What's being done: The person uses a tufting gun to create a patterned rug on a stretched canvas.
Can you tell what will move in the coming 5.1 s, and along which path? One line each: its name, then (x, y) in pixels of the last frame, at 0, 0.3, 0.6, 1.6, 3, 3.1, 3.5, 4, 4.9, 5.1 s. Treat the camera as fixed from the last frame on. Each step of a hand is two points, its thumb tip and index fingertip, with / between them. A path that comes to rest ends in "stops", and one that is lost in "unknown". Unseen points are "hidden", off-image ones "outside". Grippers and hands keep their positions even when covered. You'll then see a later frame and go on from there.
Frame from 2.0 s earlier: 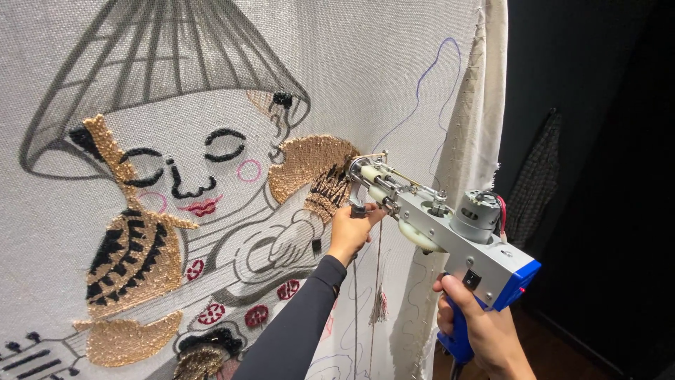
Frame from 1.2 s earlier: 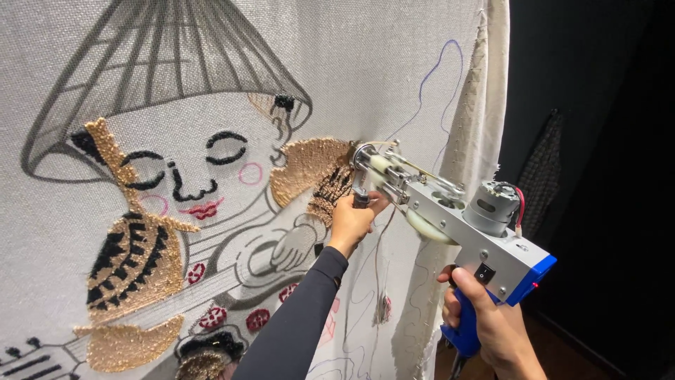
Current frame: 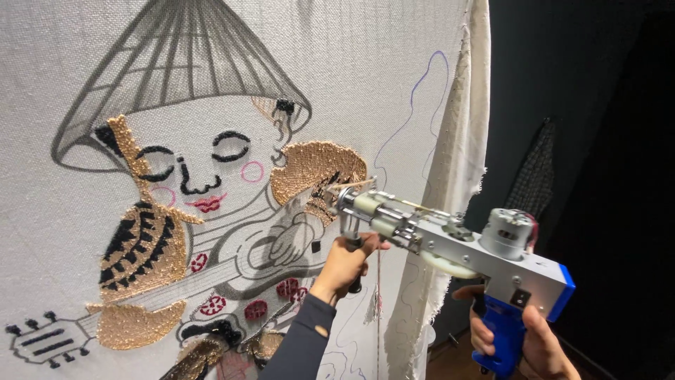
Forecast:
silver and blue tufting gun: (464, 251) (362, 269) (321, 288) (316, 306) hidden hidden hidden (313, 320) stops
left hand: (377, 240)/(383, 242) (298, 283)/(305, 288) (266, 313)/(265, 314) (260, 328)/(255, 325) unknown
right hand: (530, 303)/(468, 295) (421, 202)/(400, 208) (353, 185)/(359, 185) (368, 170)/(368, 172) (352, 178)/(356, 173) (351, 177)/(354, 174) (356, 182)/(359, 181) (352, 181)/(356, 179) (354, 180)/(356, 179) (351, 173)/(353, 174)

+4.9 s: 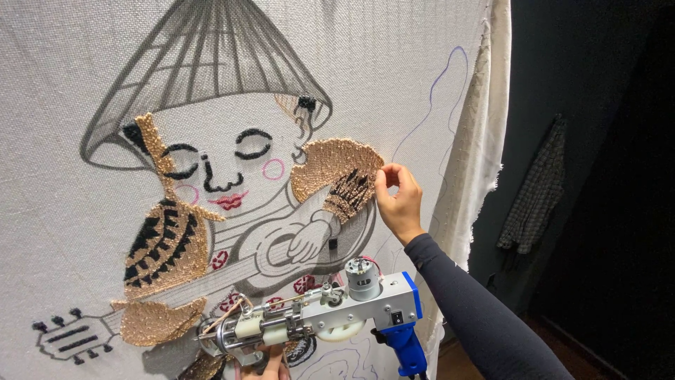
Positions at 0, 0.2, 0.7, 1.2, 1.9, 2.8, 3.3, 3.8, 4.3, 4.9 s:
silver and blue tufting gun: (331, 312) (331, 313) (330, 311) (332, 313) (330, 320) (333, 317) (411, 281) (510, 288) (524, 284) (511, 286)
left hand: (281, 349)/(278, 343) (280, 350)/(275, 343) (281, 344)/(267, 333) (282, 349)/(271, 337) (278, 354)/(265, 344) (284, 355)/(277, 348) (338, 298)/(346, 300) (418, 275)/(422, 282) (435, 267)/(438, 271) (422, 272)/(424, 271)
right hand: (379, 173)/(381, 172) (375, 166)/(377, 167) (365, 182)/(373, 179) (367, 183)/(378, 174) (365, 178)/(369, 176) (388, 218)/(380, 211) (468, 320)/(447, 315) (560, 334)/(524, 336) (567, 329)/(536, 334) (545, 329)/(518, 335)

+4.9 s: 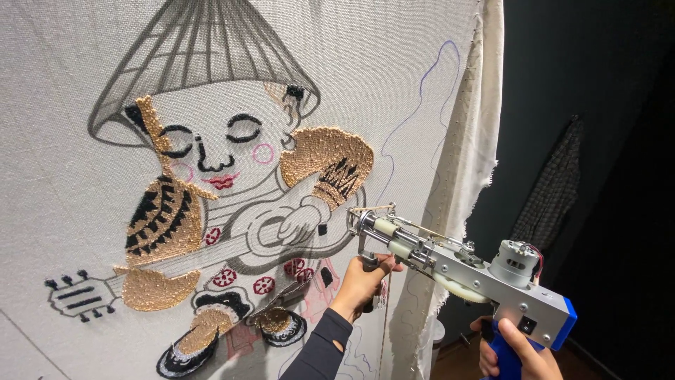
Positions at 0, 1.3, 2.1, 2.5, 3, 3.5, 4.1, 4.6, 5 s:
silver and blue tufting gun: (475, 279) (481, 248) (481, 249) (475, 233) (466, 221) (445, 213) (468, 225) (464, 219) (456, 212)
left hand: (391, 260)/(396, 260) (402, 243)/(402, 245) (401, 244)/(402, 244) (404, 223)/(404, 223) (401, 216)/(400, 217) (392, 208)/(391, 212) (402, 214)/(403, 216) (400, 210)/(398, 212) (399, 204)/(398, 207)
right hand: (500, 321)/(479, 327) (507, 291)/(483, 302) (505, 291)/(485, 300) (490, 271)/(469, 283) (481, 256)/(460, 270) (451, 249)/(440, 265) (484, 262)/(460, 273) (476, 255)/(456, 268) (465, 247)/(449, 261)

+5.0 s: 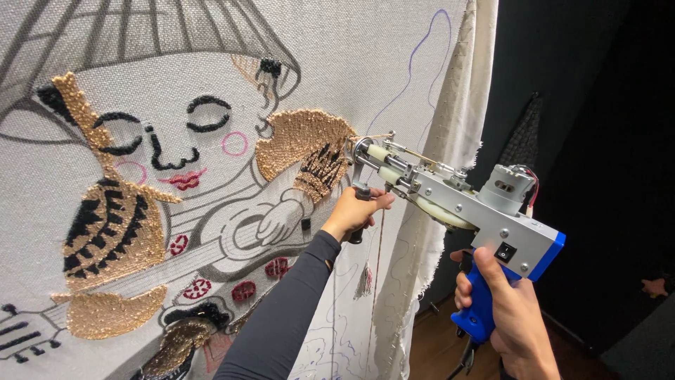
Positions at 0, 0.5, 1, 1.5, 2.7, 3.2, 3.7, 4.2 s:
silver and blue tufting gun: (460, 205) (431, 206) (426, 208) (420, 205) (431, 208) (466, 222) (467, 228) (454, 225)
left hand: (391, 198)/(389, 200) (365, 186)/(361, 192) (347, 181)/(338, 190) (345, 178)/(337, 189) (352, 180)/(344, 186) (389, 199)/(394, 200) (393, 210)/(394, 213) (386, 213)/(387, 216)
right hand: (482, 248)/(458, 261) (433, 247)/(422, 250) (426, 247)/(406, 252) (420, 243)/(408, 259) (431, 250)/(411, 260) (477, 271)/(452, 273) (484, 278)/(455, 277) (469, 274)/(446, 276)

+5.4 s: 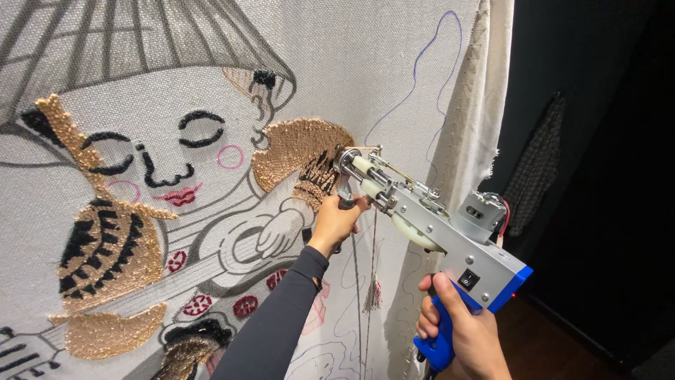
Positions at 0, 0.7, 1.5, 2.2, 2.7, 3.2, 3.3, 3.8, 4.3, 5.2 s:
silver and blue tufting gun: (437, 230) (443, 222) (500, 247) (483, 238) (453, 233) (456, 222) (457, 220) (496, 240) (414, 257) (275, 297)
left hand: (365, 199)/(365, 203) (370, 197)/(368, 200) (414, 219)/(417, 221) (401, 217)/(405, 216) (376, 197)/(376, 199) (380, 190)/(378, 196) (381, 187)/(379, 192) (410, 213)/(414, 209) (334, 265)/(337, 267) (217, 348)/(215, 344)
right hand: (439, 276)/(423, 289) (448, 268)/(431, 282) (526, 311)/(482, 303) (504, 294)/(466, 294) (457, 284)/(435, 286) (465, 272)/(445, 285) (465, 269)/(445, 283) (520, 301)/(482, 295) (600, 290)/(459, 266) (380, 178)/(381, 177)

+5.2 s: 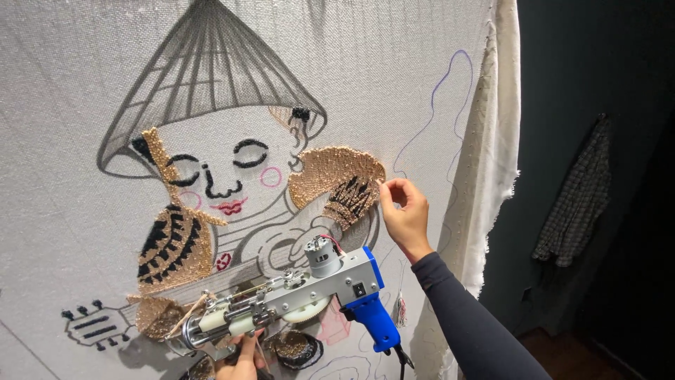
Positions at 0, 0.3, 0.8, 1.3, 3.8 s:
silver and blue tufting gun: (301, 296) (295, 298) (285, 305) (282, 312) (332, 350)
left hand: (250, 335)/(249, 332) (250, 337)/(253, 333) (238, 348)/(238, 339) (234, 358)/(232, 346) outside
right hand: (383, 187)/(384, 186) (367, 177)/(368, 179) (369, 191)/(374, 188) (378, 205)/(375, 207) (399, 350)/(378, 343)

